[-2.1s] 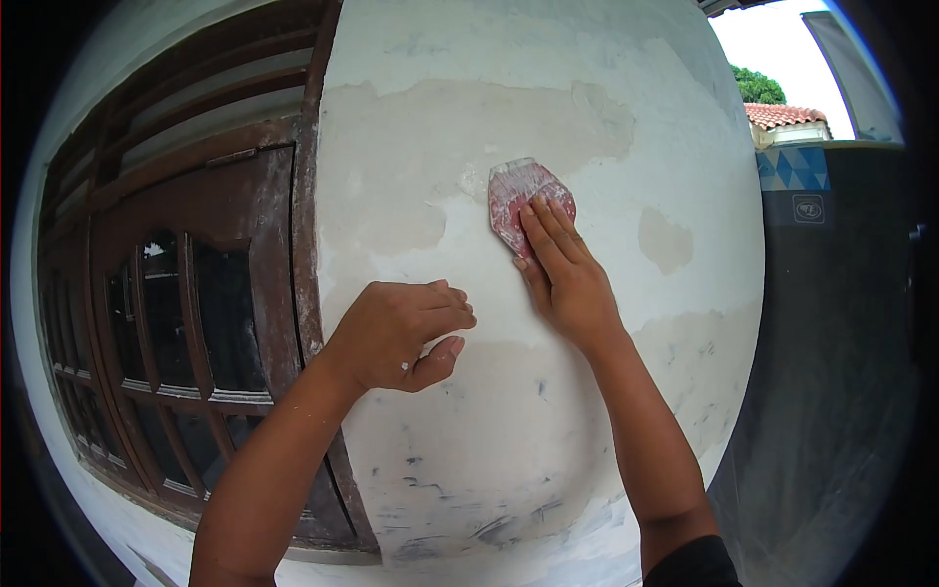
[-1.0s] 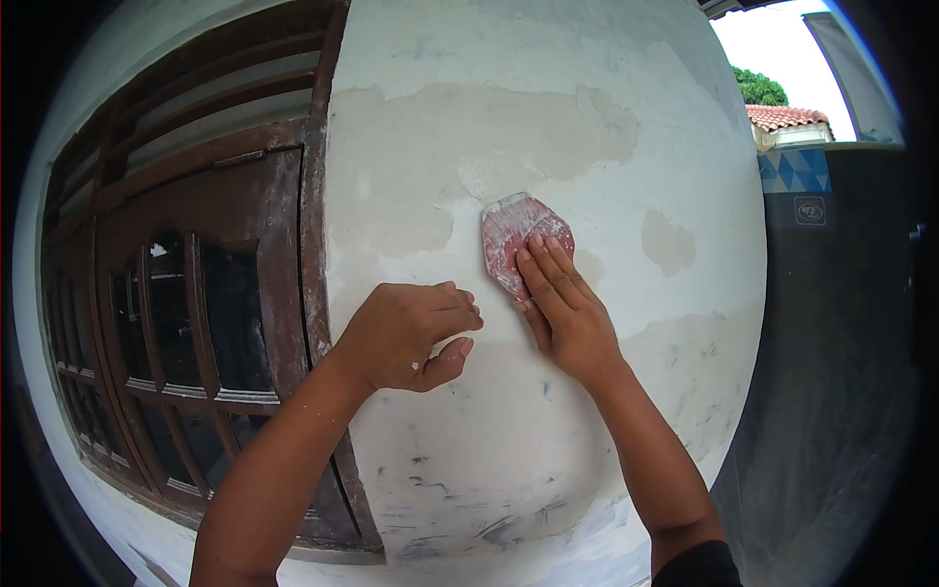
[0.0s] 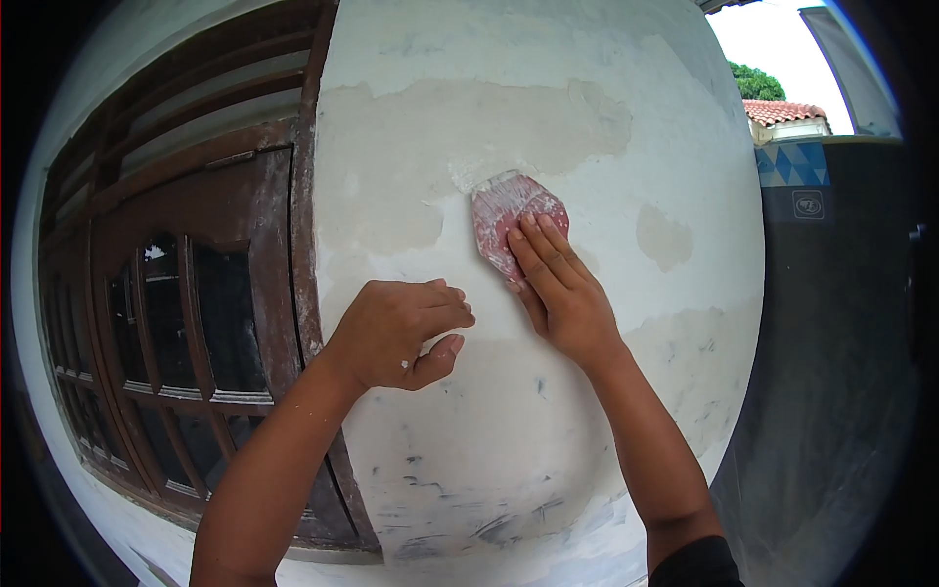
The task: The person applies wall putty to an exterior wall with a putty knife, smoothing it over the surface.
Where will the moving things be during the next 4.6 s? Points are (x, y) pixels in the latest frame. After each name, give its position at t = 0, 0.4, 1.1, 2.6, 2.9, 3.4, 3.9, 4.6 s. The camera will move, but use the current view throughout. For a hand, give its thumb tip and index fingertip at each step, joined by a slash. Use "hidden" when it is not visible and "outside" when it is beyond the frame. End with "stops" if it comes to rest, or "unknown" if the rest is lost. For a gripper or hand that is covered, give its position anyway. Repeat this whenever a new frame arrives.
red plastic putty scraper: (518, 222) (528, 233) (538, 245) (513, 216) (528, 230) (529, 210) (517, 204) (518, 240)
right hand: (517, 278)/(511, 231) (525, 285)/(520, 239) (534, 291)/(533, 248) (517, 272)/(512, 227) (527, 286)/(521, 239) (528, 265)/(525, 219) (520, 261)/(514, 214) (524, 291)/(513, 248)

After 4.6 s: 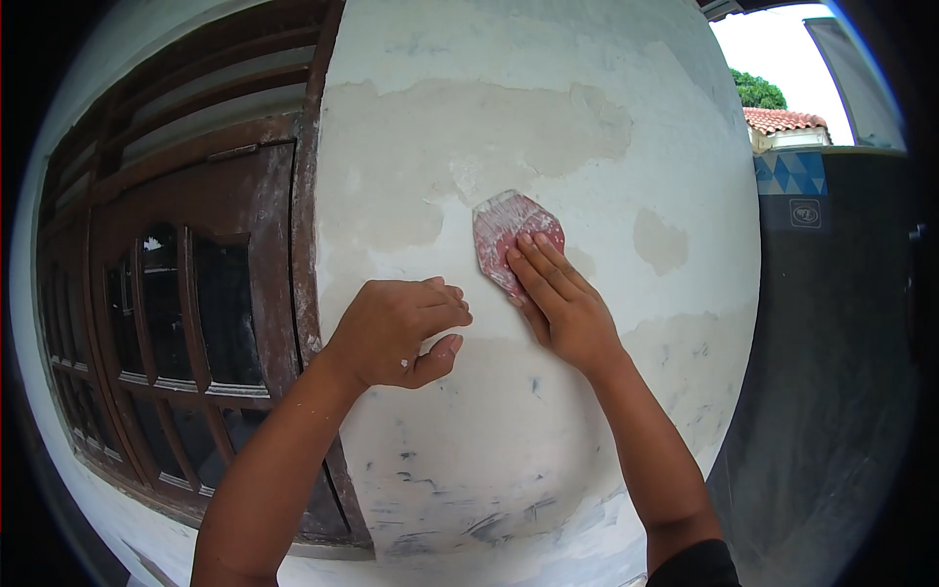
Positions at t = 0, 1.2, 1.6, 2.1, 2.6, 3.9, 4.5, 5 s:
red plastic putty scraper: (516, 241) (557, 290) (559, 428) outside outside outside stops
left hand: (452, 335)/(458, 324) (441, 337)/(466, 319) (447, 513)/(460, 455) outside outside outside stops
right hand: (521, 292)/(511, 249) (550, 342)/(557, 300) (601, 455)/(582, 441) outside outside outside stops

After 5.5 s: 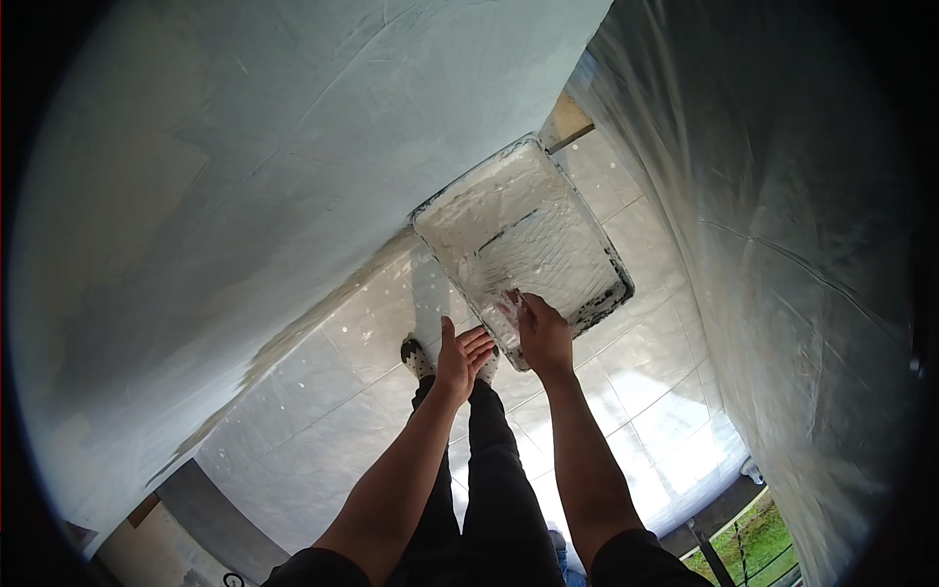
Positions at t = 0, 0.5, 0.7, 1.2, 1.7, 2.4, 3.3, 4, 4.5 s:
red plastic putty scraper: (511, 310) (497, 302) (496, 306) (515, 313) (519, 296) (502, 315) (504, 302) (507, 293) (493, 329)
right hand: (525, 308)/(526, 294) (508, 306)/(509, 289) (508, 307)/(509, 291) (530, 315)/(531, 293) (529, 297)/(531, 280) (514, 314)/(509, 298) (513, 307)/(511, 288) (515, 300)/(515, 280) (484, 351)/(481, 329)

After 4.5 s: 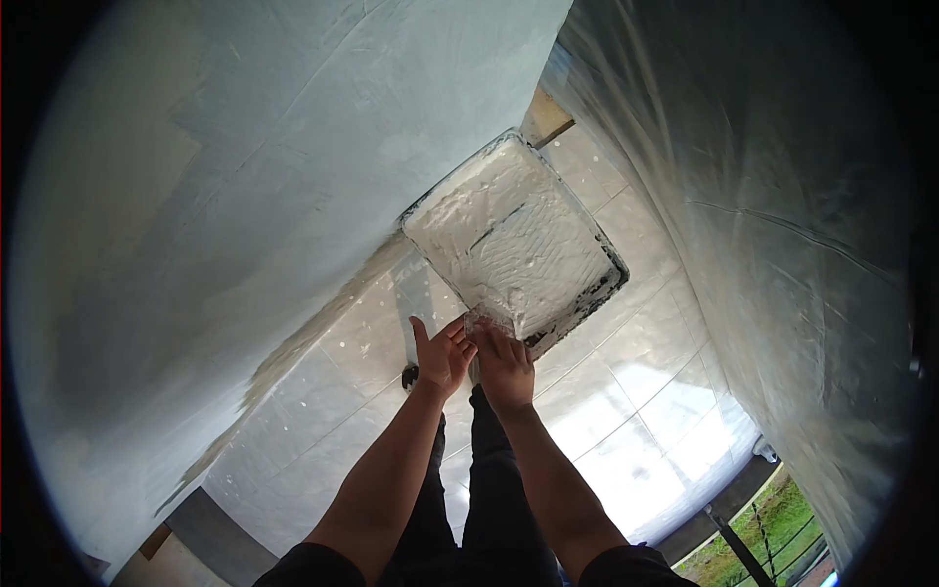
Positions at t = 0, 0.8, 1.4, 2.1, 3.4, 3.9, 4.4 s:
red plastic putty scraper: (490, 326) (518, 343) (487, 373) (518, 329) (520, 301) outside hidden
left hand: (406, 317)/(470, 315) (404, 312)/(470, 317) (401, 313)/(472, 317) (414, 324)/(479, 325) (403, 339)/(461, 332) outside/(202, 482) unknown
right hand: (483, 350)/(478, 327) (516, 359)/(521, 356) (486, 388)/(493, 383) (534, 321)/(534, 314) (544, 290)/(532, 290) outside/(498, 449) unknown

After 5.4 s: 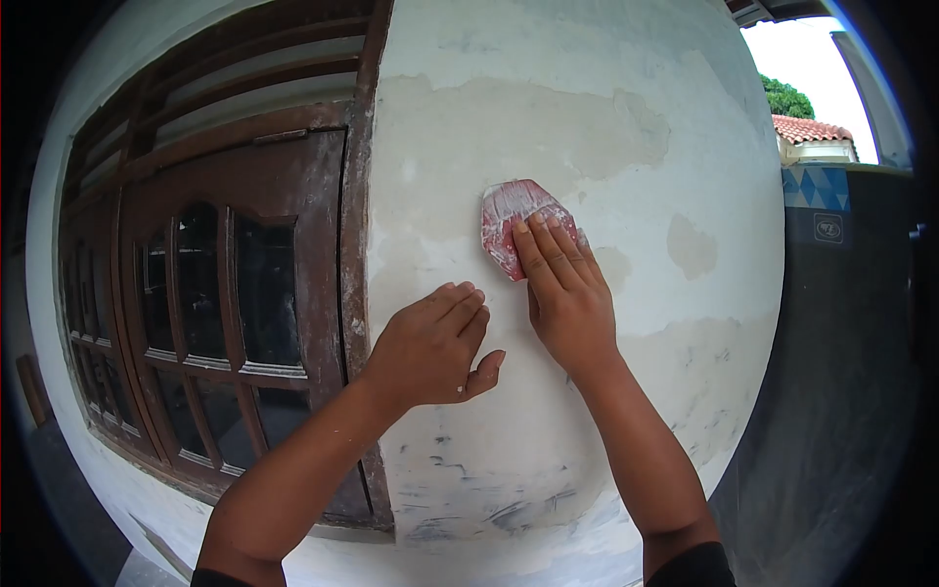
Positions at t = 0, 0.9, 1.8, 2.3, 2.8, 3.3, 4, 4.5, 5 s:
red plastic putty scraper: (525, 227) (519, 244) (541, 262) (529, 260) (540, 242) (516, 226) (520, 226) (518, 230) (527, 229)
right hand: (538, 268)/(520, 223) (541, 286)/(518, 245) (557, 301)/(530, 266) (546, 301)/(521, 266) (557, 285)/(533, 249) (541, 271)/(514, 235) (540, 269)/(513, 233) (542, 277)/(516, 239) (546, 275)/(523, 238)

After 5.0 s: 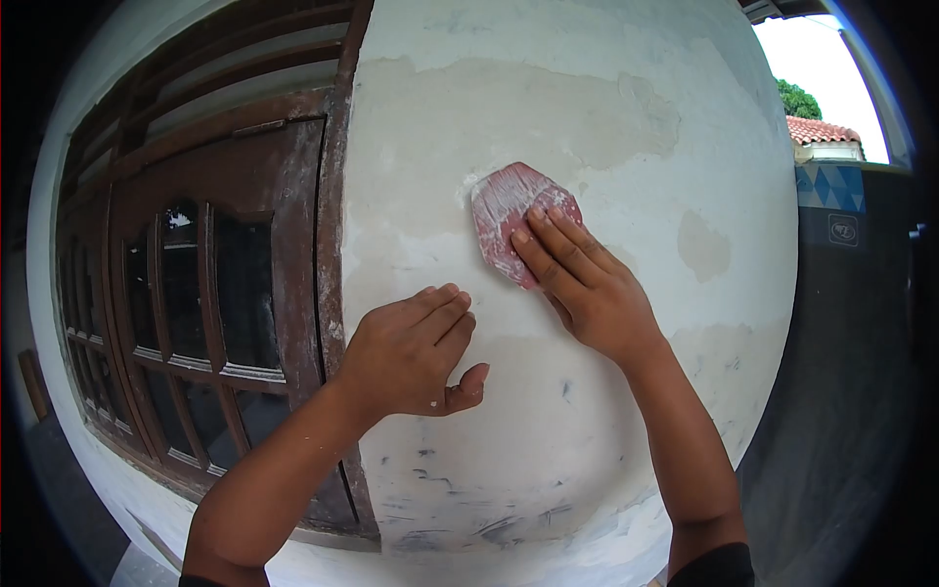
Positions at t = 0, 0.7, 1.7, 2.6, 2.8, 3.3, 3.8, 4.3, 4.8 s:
red plastic putty scraper: (522, 222) (529, 220) (523, 226) (547, 276) (541, 219) (519, 200) (512, 193) (514, 204) (521, 224)
right hand: (543, 275)/(517, 232) (549, 274)/(523, 230) (541, 280)/(513, 240) (563, 318)/(540, 281) (556, 277)/(533, 235) (533, 259)/(510, 213) (523, 248)/(500, 205) (527, 256)/(505, 215) (534, 269)/(511, 231)

